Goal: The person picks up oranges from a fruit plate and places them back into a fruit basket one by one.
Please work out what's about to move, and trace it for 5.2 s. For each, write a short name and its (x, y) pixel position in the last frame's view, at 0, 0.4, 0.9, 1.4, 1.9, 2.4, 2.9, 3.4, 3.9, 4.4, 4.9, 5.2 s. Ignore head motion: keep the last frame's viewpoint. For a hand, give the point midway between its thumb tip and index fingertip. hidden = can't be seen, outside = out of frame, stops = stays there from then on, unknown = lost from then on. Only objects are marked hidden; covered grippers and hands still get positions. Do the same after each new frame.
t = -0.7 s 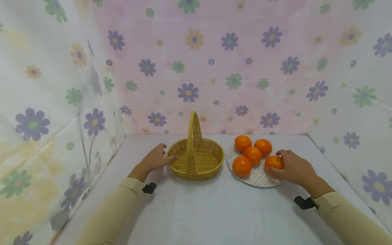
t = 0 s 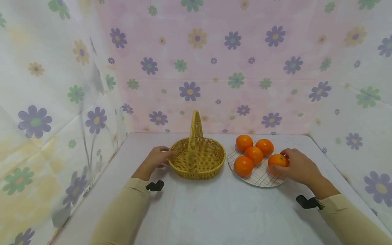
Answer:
orange: (277, 165) (278, 154) (265, 146) (244, 140) (223, 142) (212, 149) (205, 157) (204, 159) stops
right hand: (271, 162) (271, 152) (258, 143) (238, 135) (218, 138) (208, 147) (200, 154) (198, 157) (196, 159) (197, 161) (199, 160) (200, 159)

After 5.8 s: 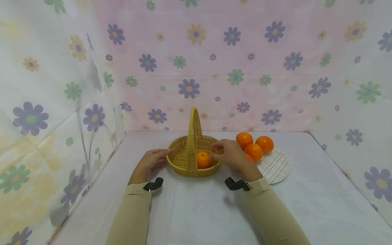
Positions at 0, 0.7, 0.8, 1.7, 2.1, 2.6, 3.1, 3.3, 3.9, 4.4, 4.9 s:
orange: (265, 145) (265, 145) (265, 145) (265, 145) (265, 145) (265, 145) (265, 144) (266, 144) (270, 145) (272, 146) (271, 139)
right hand: (206, 152) (224, 141) (225, 141) (248, 136) (254, 136) (262, 138) (265, 140) (266, 140) (268, 139) (270, 141) (268, 136)

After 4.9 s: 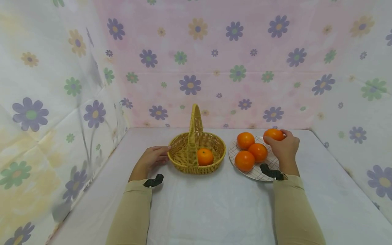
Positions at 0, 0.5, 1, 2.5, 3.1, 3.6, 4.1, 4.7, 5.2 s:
orange: (273, 137) (269, 131) (265, 129) (246, 130) (237, 133) (230, 136) (224, 141) (220, 143) (218, 144)
right hand: (270, 133) (267, 128) (263, 126) (242, 127) (233, 131) (225, 135) (218, 139) (214, 142) (212, 143)

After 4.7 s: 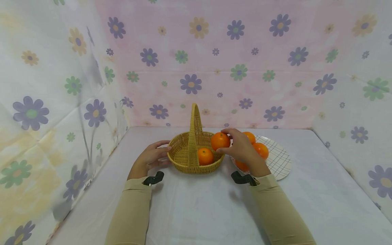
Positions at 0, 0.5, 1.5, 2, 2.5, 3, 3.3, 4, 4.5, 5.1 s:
orange: (205, 157) (205, 157) (198, 156) (193, 158) (189, 156) (186, 156) (182, 156) stops
orange: (220, 142) (218, 144) (214, 148) (212, 151) (208, 152) (206, 155) stops
right hand: (215, 141) (213, 143) (208, 147) (206, 150) (202, 153) (199, 154) stops

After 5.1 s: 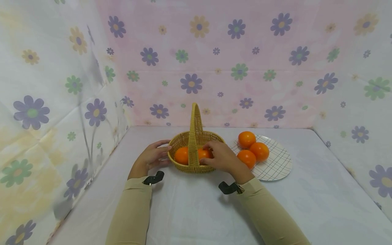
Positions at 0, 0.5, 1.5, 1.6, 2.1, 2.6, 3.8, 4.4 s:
right hand: (197, 155) (202, 150) (223, 140) (226, 140) (238, 138) (247, 139) (253, 147) (253, 148)

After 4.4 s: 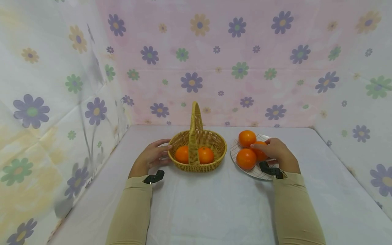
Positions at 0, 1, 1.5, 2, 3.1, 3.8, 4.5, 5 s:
orange: (260, 151) (262, 147) (263, 143) (262, 142) (254, 136) (247, 134) (239, 134) (233, 136)
right hand: (254, 147) (257, 143) (257, 139) (257, 138) (248, 133) (240, 131) (231, 131) (225, 133)

